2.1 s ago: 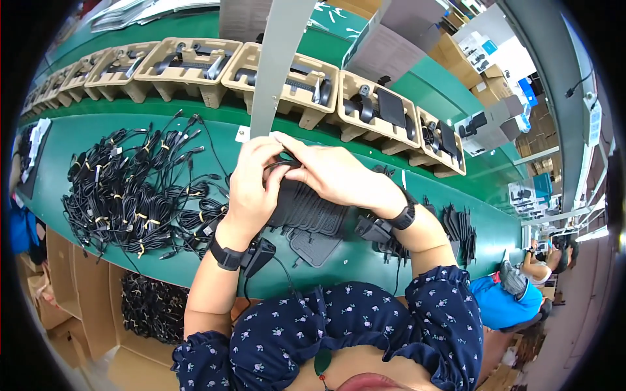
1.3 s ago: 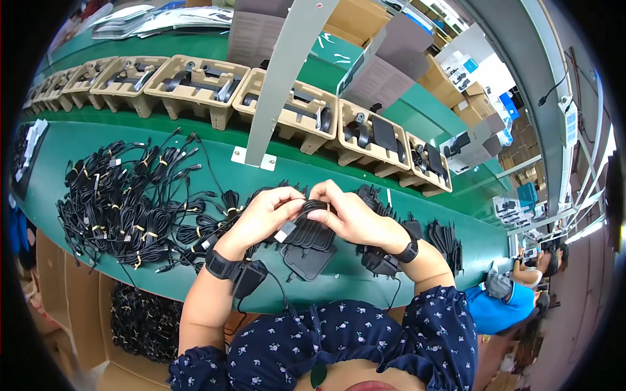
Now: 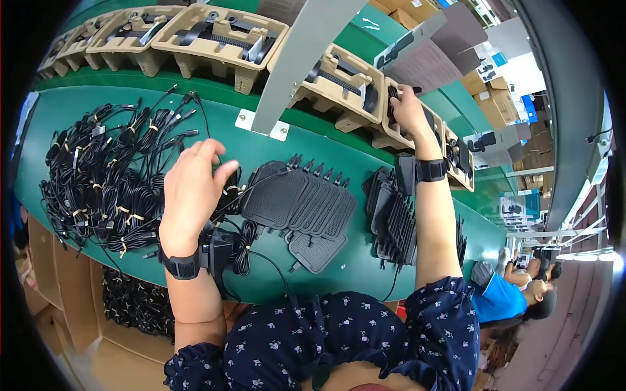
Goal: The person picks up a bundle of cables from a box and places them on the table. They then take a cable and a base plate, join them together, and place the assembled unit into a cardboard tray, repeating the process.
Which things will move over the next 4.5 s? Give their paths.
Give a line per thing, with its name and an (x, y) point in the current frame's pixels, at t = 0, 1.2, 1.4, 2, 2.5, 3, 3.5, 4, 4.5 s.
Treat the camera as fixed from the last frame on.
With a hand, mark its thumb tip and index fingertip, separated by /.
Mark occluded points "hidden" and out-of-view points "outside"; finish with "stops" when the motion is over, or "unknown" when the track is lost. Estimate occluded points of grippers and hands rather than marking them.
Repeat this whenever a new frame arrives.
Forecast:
coiled black cable: (397, 94) (428, 128) stops
coiled black cable: (231, 180) (199, 120) (192, 116) (197, 117) (225, 123) (264, 151) (268, 148) (272, 144) (261, 183)
black base plate: (266, 194) (269, 187) (266, 188) (264, 194) (374, 108) (368, 92) (413, 114) stops
left hand: (231, 165)/(219, 154) (201, 129)/(193, 103) (200, 127)/(189, 98) (200, 124)/(192, 99) (221, 132)/(213, 112) (264, 163)/(260, 148) (260, 156)/(257, 142) (269, 150)/(268, 137) (280, 179)/(270, 140)
right hand: (390, 96)/(400, 93) (276, 203)/(293, 166) (273, 201)/(289, 163) (271, 211)/(278, 164) (385, 79)/(379, 73) (378, 73)/(375, 68) (295, 317)/(295, 290) outside (276, 188)/(262, 141)

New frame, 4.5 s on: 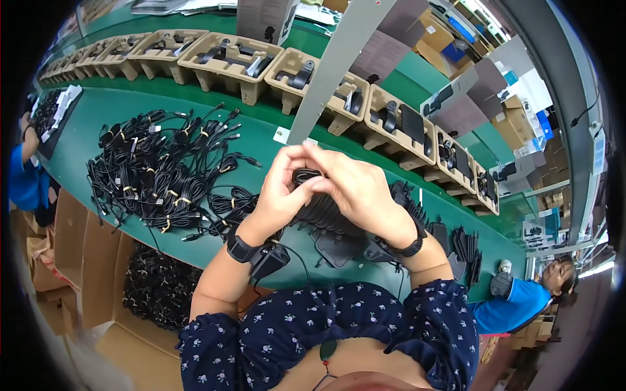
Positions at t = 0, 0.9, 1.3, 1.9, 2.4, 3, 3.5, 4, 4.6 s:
coiled black cable: (306, 178) (385, 122) (335, 184) (412, 113) (416, 120) (402, 105) hidden hidden (435, 135)
coiled black cable: (242, 200) (242, 200) (242, 200) (242, 200) (242, 200) (242, 200) (242, 200) (278, 190) (265, 194)
left hand: (320, 178)/(313, 148) (342, 198)/(344, 198) (326, 183)/(330, 173) (285, 178)/(283, 160) (277, 187)/(271, 166) (275, 183)/(268, 161) (268, 180)/(263, 161) (274, 186)/(267, 180) (270, 172)/(261, 172)
right hand: (317, 185)/(309, 145) (393, 121)/(369, 121) (342, 196)/(341, 177) (414, 114)/(420, 106) (420, 118)/(425, 114) (401, 106)/(409, 107) (407, 119)/(415, 122) (418, 118)/(420, 118) (314, 216)/(297, 191)

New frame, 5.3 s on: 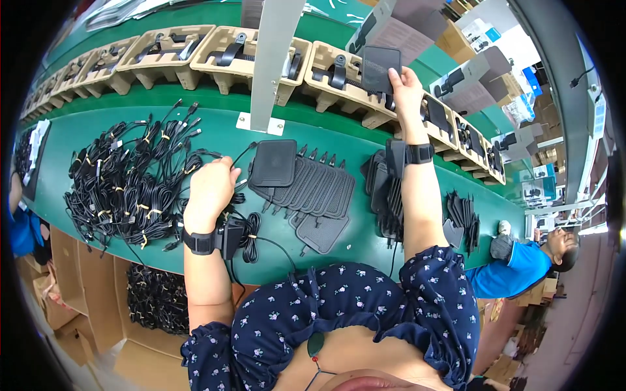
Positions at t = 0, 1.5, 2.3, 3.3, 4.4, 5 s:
black base plate: (380, 70) (398, 98) stops
coiled black cable: (235, 176) (264, 137) (330, 177) (292, 200) hidden hidden
left hand: (237, 172)/(227, 172) (162, 136)/(170, 133) (293, 168)/(289, 140) (294, 192)/(293, 186) (266, 158)/(272, 151) (256, 151)/(262, 149)
right hand: (390, 68)/(391, 66) (265, 150)/(262, 122) (327, 196)/(328, 175) (307, 210)/(290, 184) (358, 55)/(361, 53) (348, 56)/(358, 59)

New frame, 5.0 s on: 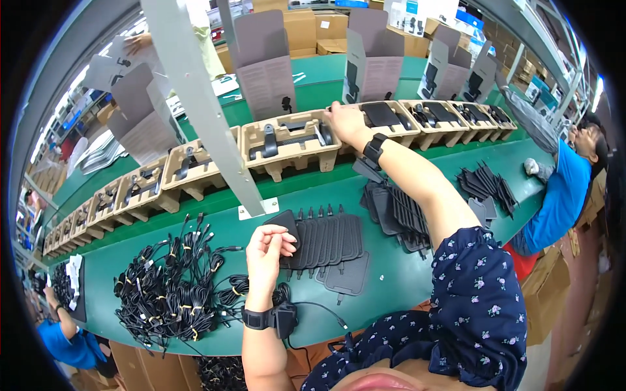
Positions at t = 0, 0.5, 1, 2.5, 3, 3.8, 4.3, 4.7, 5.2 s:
black base plate: (282, 227) (282, 227) (282, 227) (322, 121) (309, 139) stops
coiled black cable: (238, 285) (238, 285) (238, 285) (238, 285) (238, 285) (230, 267) (212, 218) (229, 219) (248, 204)
left hand: (281, 233)/(285, 229) (276, 235)/(280, 231) (241, 231)/(244, 226) (271, 248)/(261, 242) (198, 238)/(188, 233) (193, 243)/(180, 239) (232, 225)/(223, 213) (249, 226)/(268, 227) (249, 230)/(261, 231)
right hand: (326, 113)/(336, 111) (342, 119)/(343, 112) (313, 141)/(316, 138) (318, 100)/(312, 99) (267, 220)/(247, 218) (248, 265)/(234, 253) (231, 220)/(218, 200) (240, 219)/(224, 191) (285, 201)/(262, 186)

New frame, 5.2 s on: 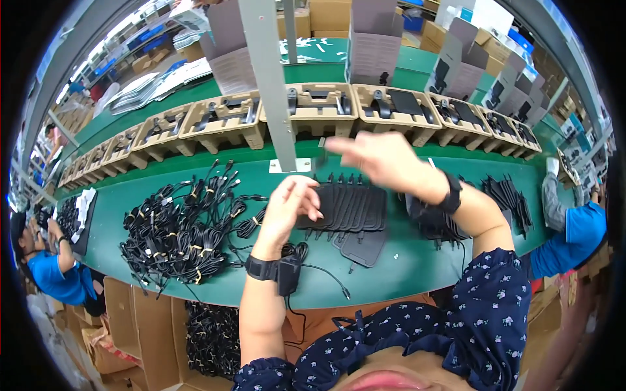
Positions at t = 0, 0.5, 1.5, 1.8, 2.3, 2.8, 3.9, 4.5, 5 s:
coiled black cable: (326, 150) (349, 121) (374, 93) (373, 101) (381, 97) (399, 100) stops
black base plate: (321, 207) (321, 207) (321, 207) (321, 207) (321, 207) (302, 206) (356, 91) (348, 98) (348, 98)
coiled black cable: (250, 226) (250, 226) (250, 226) (250, 226) (250, 226) (250, 226) (250, 226) (250, 226) (230, 200)
left hand: (307, 181)/(318, 186) (312, 191)/(316, 192) (308, 197)/(313, 197) (305, 196)/(310, 196) (272, 182)/(272, 178) (267, 185)/(265, 179) (268, 199)/(264, 193) (203, 186)/(198, 176) (207, 181)/(206, 175)
right hand: (351, 161)/(333, 140) (382, 93)/(385, 93) (372, 94)/(380, 87) (376, 105)/(378, 97) (385, 100)/(383, 95) (314, 238)/(293, 209) (357, 75)/(357, 71) (275, 165)/(275, 160) (243, 225)/(240, 214)

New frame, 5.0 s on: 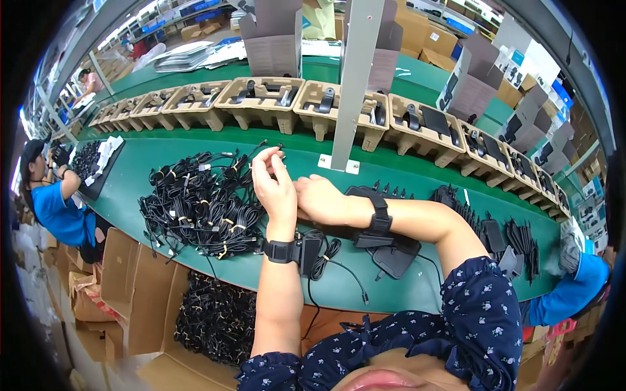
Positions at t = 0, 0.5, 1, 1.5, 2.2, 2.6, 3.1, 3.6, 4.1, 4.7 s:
coiled black cable: (314, 184) (326, 153) (334, 171) (347, 183) (413, 104) (406, 103) (398, 102) (400, 101) (405, 108) (405, 108)
black base plate: (360, 195) (360, 195) (360, 195) (360, 195) (360, 195) (360, 195) (360, 195) (360, 195) (289, 195) (282, 171)
left hand: (278, 157)/(278, 150) (320, 160)/(316, 153) (327, 169)/(346, 170) (343, 183)/(349, 192) (324, 179)/(318, 164) (318, 182)/(312, 164) (307, 180)/(304, 165) (286, 169)/(285, 158) (270, 164)/(268, 153) (269, 168)/(268, 157)
right hand: (298, 214)/(298, 202) (343, 158)/(341, 144) (334, 183)/(337, 152) (352, 197)/(338, 165) (413, 108)/(416, 97) (407, 106)/(408, 104) (394, 104)/(405, 104) (405, 103)/(408, 99) (299, 203)/(306, 172) (295, 164)/(306, 155)

